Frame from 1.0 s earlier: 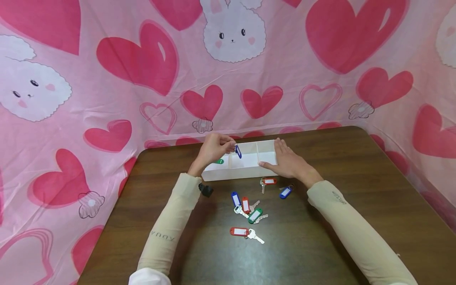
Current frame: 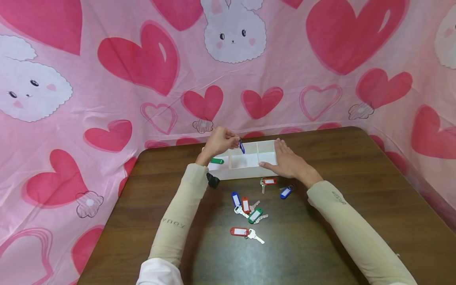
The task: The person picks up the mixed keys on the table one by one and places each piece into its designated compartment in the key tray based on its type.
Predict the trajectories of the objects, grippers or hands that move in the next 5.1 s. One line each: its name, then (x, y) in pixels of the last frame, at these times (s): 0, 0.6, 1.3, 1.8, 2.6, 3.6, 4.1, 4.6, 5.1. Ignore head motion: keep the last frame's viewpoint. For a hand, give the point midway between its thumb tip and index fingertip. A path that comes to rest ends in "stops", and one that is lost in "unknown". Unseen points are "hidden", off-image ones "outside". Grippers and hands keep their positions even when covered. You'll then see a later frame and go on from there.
key with blue tag: (242, 148) (243, 148) (246, 146) (248, 147) (245, 163) stops
left hand: (240, 140) (241, 139) (243, 138) (246, 139) (244, 140) (245, 146) (246, 152) (248, 158) (249, 166)

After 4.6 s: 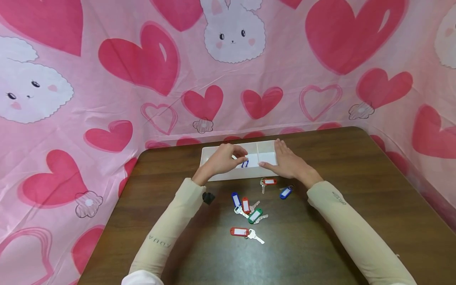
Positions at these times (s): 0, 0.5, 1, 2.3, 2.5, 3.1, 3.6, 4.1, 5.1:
left hand: (248, 158) (248, 166) (248, 176) (243, 194) (242, 198) (240, 205) (240, 209) stops

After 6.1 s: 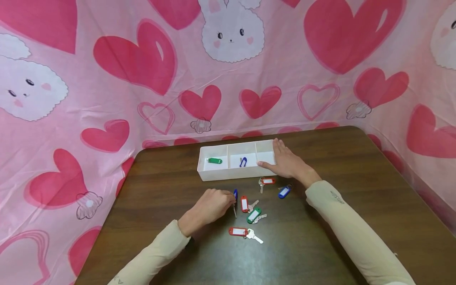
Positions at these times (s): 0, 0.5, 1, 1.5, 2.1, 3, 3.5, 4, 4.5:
key with blue tag: (235, 199) (236, 198) (234, 198) (236, 192) (237, 187) (237, 174) (237, 167) (238, 163) (239, 160)
left hand: (235, 205) (234, 201) (233, 194) (234, 189) (235, 182) (235, 169) (235, 161) (236, 157) (238, 155)

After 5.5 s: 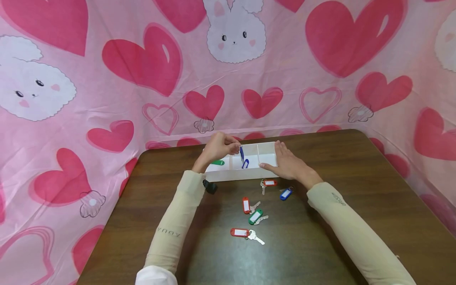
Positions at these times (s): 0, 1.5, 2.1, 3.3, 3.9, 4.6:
key with blue tag: (242, 154) (242, 150) (242, 149) (250, 159) stops
left hand: (240, 147) (241, 141) (241, 142) (242, 144) (244, 149) (249, 161)

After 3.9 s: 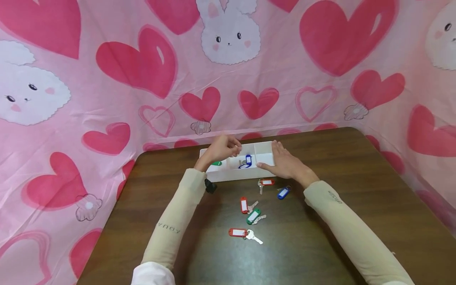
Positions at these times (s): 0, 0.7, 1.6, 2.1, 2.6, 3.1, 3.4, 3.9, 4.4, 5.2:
left hand: (241, 150) (246, 162) (249, 186) (250, 198) (252, 208) (252, 220) (250, 228) (249, 234) (247, 236) (248, 238)

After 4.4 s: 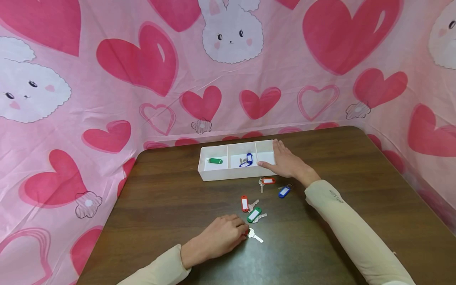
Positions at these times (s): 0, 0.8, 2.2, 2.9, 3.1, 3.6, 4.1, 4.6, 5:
key with red tag: (251, 234) (251, 233) (246, 228) (245, 225) (244, 223) (244, 218) (244, 205) (244, 196) (245, 188)
left hand: (247, 236) (247, 238) (242, 232) (243, 227) (242, 223) (241, 212) (240, 202) (242, 192) (243, 183)

